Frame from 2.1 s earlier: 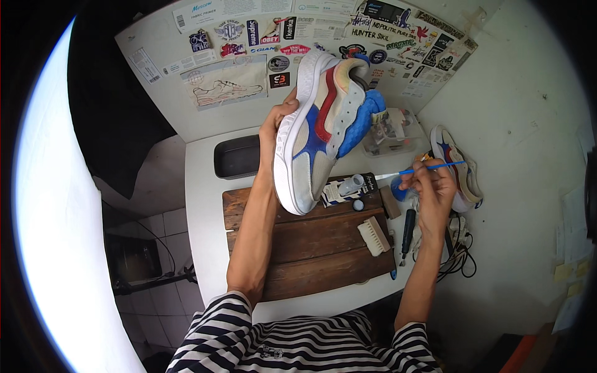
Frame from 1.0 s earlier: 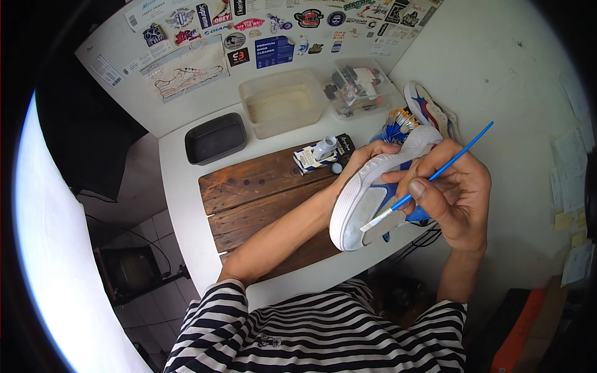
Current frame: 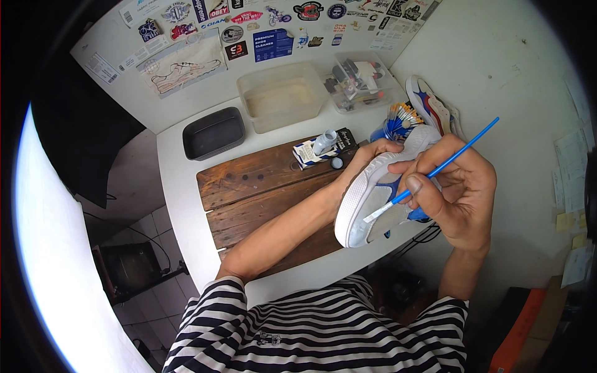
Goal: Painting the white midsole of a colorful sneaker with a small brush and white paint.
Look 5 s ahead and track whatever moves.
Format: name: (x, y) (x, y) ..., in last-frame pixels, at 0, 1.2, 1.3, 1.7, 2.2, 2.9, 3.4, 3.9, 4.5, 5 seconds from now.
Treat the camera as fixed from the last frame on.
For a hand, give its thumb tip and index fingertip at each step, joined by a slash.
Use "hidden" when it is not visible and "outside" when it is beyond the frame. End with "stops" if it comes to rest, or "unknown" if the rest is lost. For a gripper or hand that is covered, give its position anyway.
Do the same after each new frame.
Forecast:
white, blue and red sneaker: (386, 183) (385, 189) (384, 189) (389, 188) (395, 188) (394, 189) (380, 188) (392, 191) (392, 192) (400, 206)
small blue paintbrush: (433, 173) (431, 182) (430, 176) (439, 182) (441, 192) (442, 201) (426, 181) (440, 170) (440, 200) (403, 104)
left hand: (400, 143)/(414, 159) (398, 150)/(412, 168) (397, 150)/(412, 167) (400, 151)/(415, 165) (398, 153)/(408, 166) (397, 153)/(410, 169) (398, 156)/(418, 170) (398, 153)/(418, 169) (396, 154)/(416, 171) (402, 170)/(414, 181)
right hand: (408, 185)/(414, 176) (404, 191)/(411, 181) (402, 189)/(411, 181) (405, 196)/(414, 190) (406, 201)/(418, 195) (407, 205)/(416, 200) (396, 201)/(404, 195) (405, 181)/(415, 177) (404, 205)/(415, 198) (390, 113)/(394, 110)

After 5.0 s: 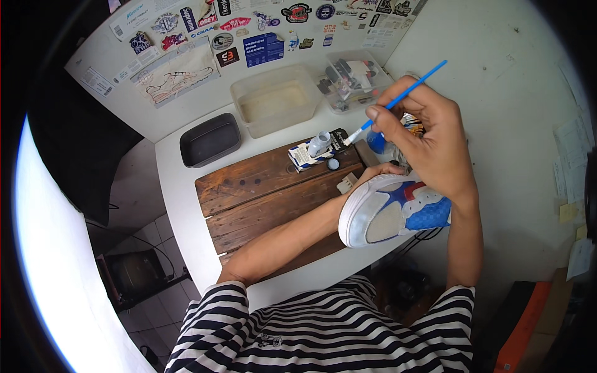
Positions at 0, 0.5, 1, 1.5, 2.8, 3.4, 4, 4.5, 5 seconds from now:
white, blue and red sneaker: (399, 205) (391, 206) (391, 205) (393, 205) (391, 205) (393, 194) (386, 202) stops
small blue paintbrush: (395, 102) (340, 105) (333, 110) (337, 107) (348, 100) (456, 191) (431, 196) (431, 193) (429, 203)
left hand: (399, 168)/(413, 179) (394, 175)/(410, 187) (396, 176)/(412, 183) (393, 179)/(408, 184) (391, 167)/(401, 180) (391, 157)/(411, 177) (396, 168)/(408, 182) (396, 166)/(409, 185) (399, 171)/(411, 183)
right hand: (381, 112)/(386, 108) (332, 113)/(338, 112) (325, 121)/(332, 120) (329, 114)/(337, 115) (340, 106)/(348, 108) (450, 187)/(448, 183) (411, 206)/(412, 194) (409, 205)/(413, 191) (406, 212)/(410, 201)

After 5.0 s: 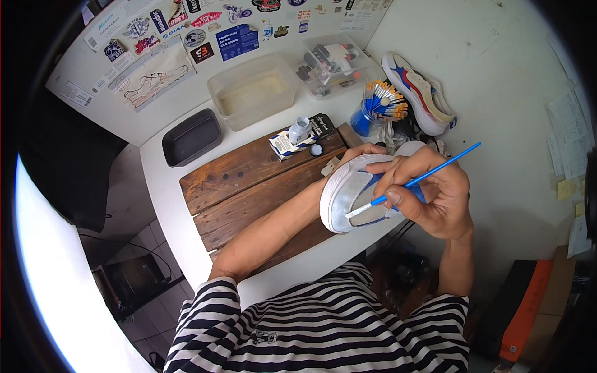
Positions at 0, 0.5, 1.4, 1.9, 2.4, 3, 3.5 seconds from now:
small blue paintbrush: (414, 181) (417, 182) (423, 168) (420, 195) (418, 193) (416, 197) (420, 202)
left hand: (383, 152)/(396, 163) (379, 153)/(392, 161) (386, 151)/(399, 164) (388, 150)/(401, 167) (389, 168)/(400, 163) (385, 157)/(398, 166) (387, 171)/(400, 167)
right hand: (389, 193)/(393, 180) (386, 195)/(390, 186) (395, 182)/(399, 167) (396, 206)/(398, 196) (391, 201)/(394, 192) (391, 200)/(395, 196) (391, 214)/(392, 204)

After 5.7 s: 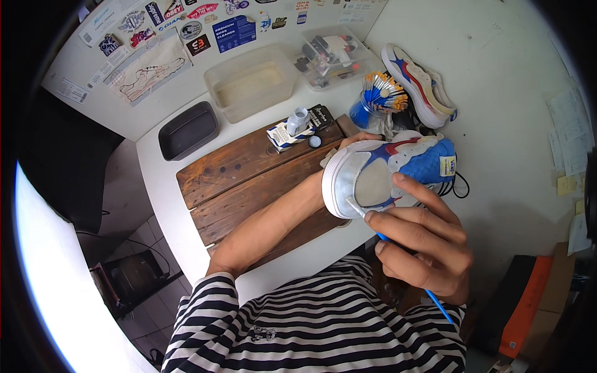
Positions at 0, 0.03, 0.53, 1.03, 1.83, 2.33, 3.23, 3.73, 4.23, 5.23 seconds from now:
white, blue and red sneaker: (390, 172) (389, 169) (389, 171) (388, 172) (384, 183) (385, 185) (393, 181) (388, 184) (389, 186) (217, 57)
small blue paintbrush: (399, 256) (398, 255) (404, 260) (403, 253) (436, 206) (436, 199) (403, 273) (439, 212) (539, 245) (339, 87)
left hand: (378, 186)/(385, 153) (378, 187)/(385, 154) (371, 151)/(388, 151) (373, 183)/(380, 152) (389, 172)/(411, 166) (390, 147)/(410, 160) (384, 143)/(393, 155) (388, 150)/(398, 159) (383, 144)/(399, 153) (190, 67)/(178, 39)
right hand: (381, 248)/(384, 248) (381, 245)/(384, 245) (382, 259)/(388, 245) (385, 237)/(388, 241) (407, 206)/(417, 199) (407, 204)/(414, 197) (391, 262)/(392, 261) (413, 212)/(421, 206) (551, 269)/(559, 242) (331, 98)/(328, 91)

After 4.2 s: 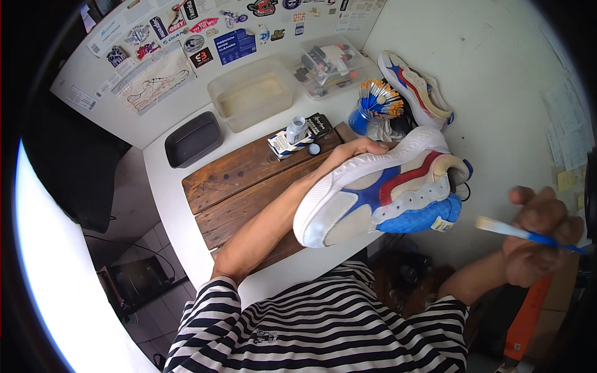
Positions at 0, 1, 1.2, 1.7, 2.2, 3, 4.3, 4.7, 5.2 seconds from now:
white, blue and red sneaker: (384, 189) (219, 70) (218, 68) (231, 67) (233, 64) (266, 60) stops
small blue paintbrush: (534, 237) (333, 96) (324, 100) (320, 99) (339, 90) (296, 154) (300, 152) (305, 159) (308, 163)
left hand: (377, 148)/(394, 157) (193, 79)/(182, 52) (193, 79)/(182, 51) (206, 78)/(193, 49) (202, 71)/(197, 44) (225, 56)/(229, 32) stops
right hand: (549, 261)/(555, 233) (326, 106)/(323, 99) (316, 109)/(315, 104) (312, 110)/(313, 107) (327, 98)/(327, 97) (287, 145)/(281, 132) (294, 140)/(290, 131) (293, 143)/(291, 134) (290, 147)/(290, 138)

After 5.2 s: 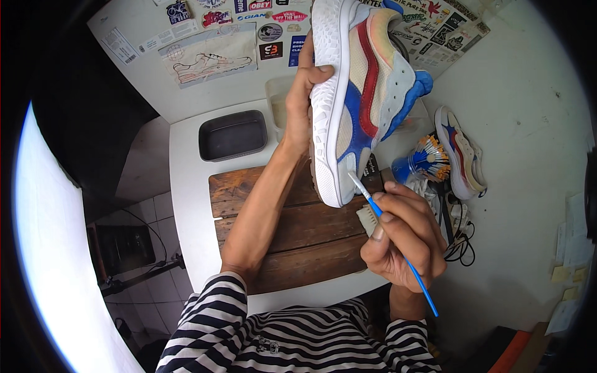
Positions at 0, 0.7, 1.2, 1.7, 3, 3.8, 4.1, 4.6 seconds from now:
white, blue and red sneaker: (362, 93) (363, 94) (364, 94) (363, 95) (333, 82) (336, 81) (336, 80) (331, 78)
small blue paintbrush: (394, 241) (387, 234) (388, 233) (389, 233) (426, 170) (396, 153) (394, 164) (420, 191)
left hand: (325, 71)/(323, 38) (327, 71)/(326, 39) (328, 70)/(328, 38) (323, 69)/(326, 39) (298, 64)/(292, 24) (304, 65)/(292, 23) (305, 65)/(289, 24) (299, 59)/(285, 25)
right hand: (377, 214)/(386, 211) (381, 215)/(385, 216) (381, 211)/(385, 212) (380, 214)/(385, 212) (414, 167)/(417, 161) (385, 158)/(391, 154) (384, 166)/(387, 158) (401, 185)/(407, 176)

